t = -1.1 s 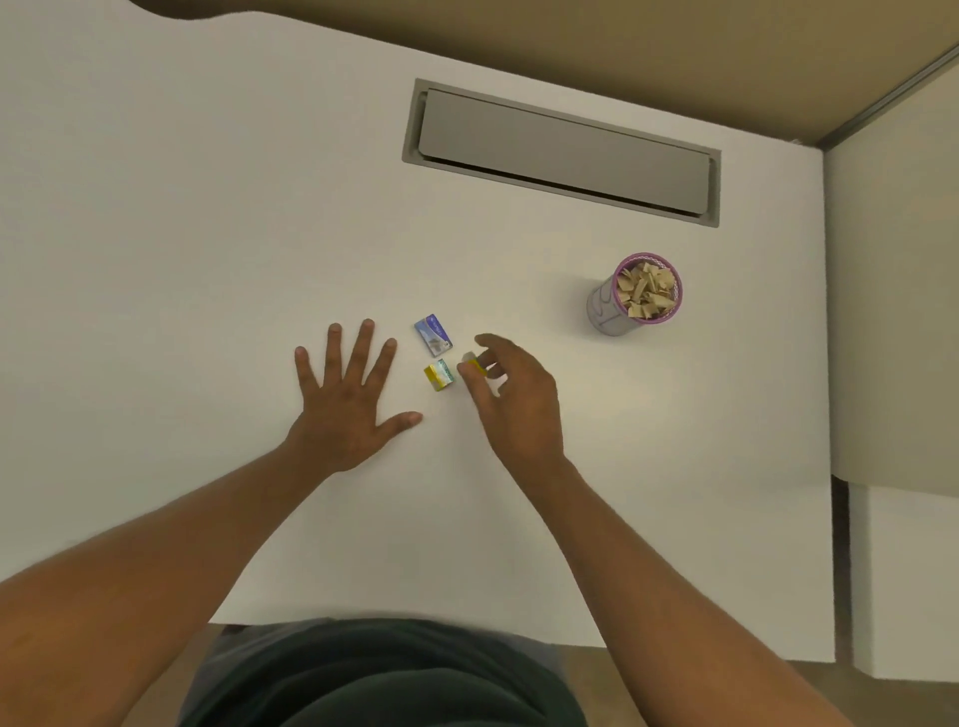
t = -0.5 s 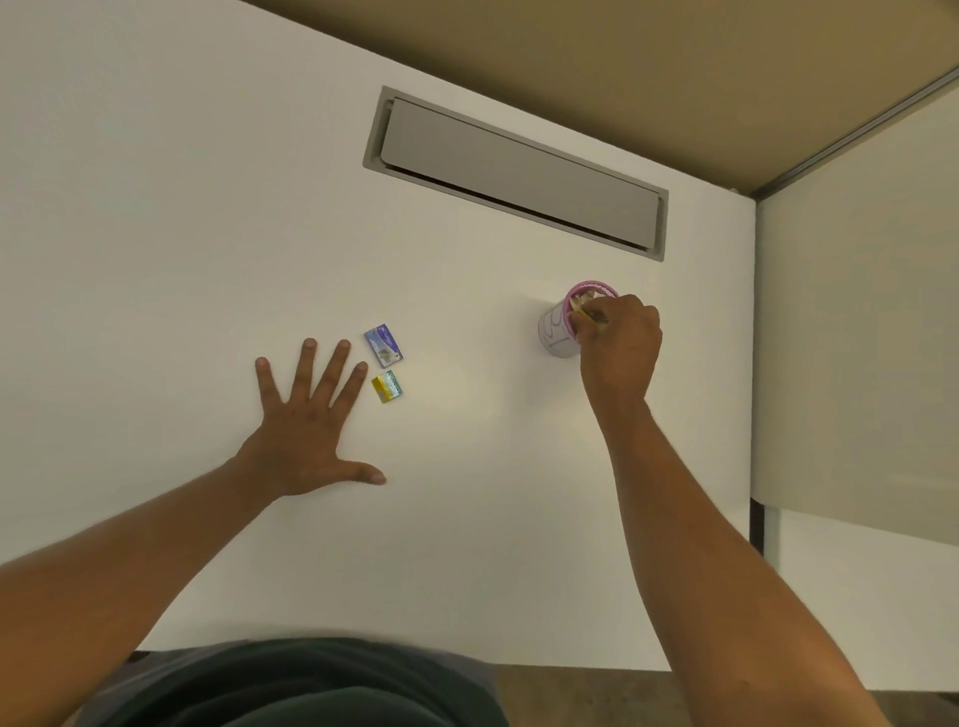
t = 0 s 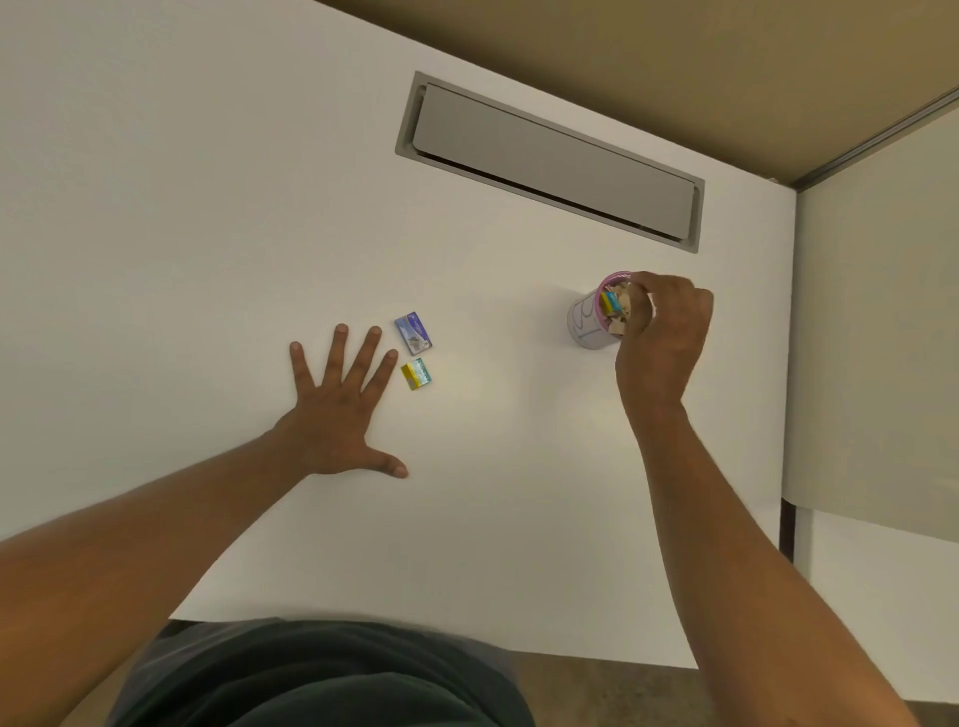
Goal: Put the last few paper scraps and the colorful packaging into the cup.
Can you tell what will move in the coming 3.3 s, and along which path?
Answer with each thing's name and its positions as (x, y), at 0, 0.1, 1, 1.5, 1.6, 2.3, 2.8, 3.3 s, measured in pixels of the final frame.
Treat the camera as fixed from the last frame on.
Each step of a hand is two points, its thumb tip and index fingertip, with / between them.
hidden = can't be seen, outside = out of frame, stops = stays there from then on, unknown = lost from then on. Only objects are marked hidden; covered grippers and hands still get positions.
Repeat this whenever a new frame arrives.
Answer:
small yellow, white and green packet: (417, 373) (417, 373) (628, 288) (620, 293) stops
small blue packet: (414, 333) (414, 333) (414, 333) (414, 333) (414, 333) (534, 317) (642, 304) (633, 308)
right hand: (643, 295)/(636, 284) (576, 306)/(572, 297) (630, 295)/(630, 285) (601, 277)/(595, 267) (499, 314)/(497, 296) (522, 326)/(541, 306) (628, 307)/(640, 307) (660, 311)/(649, 308)

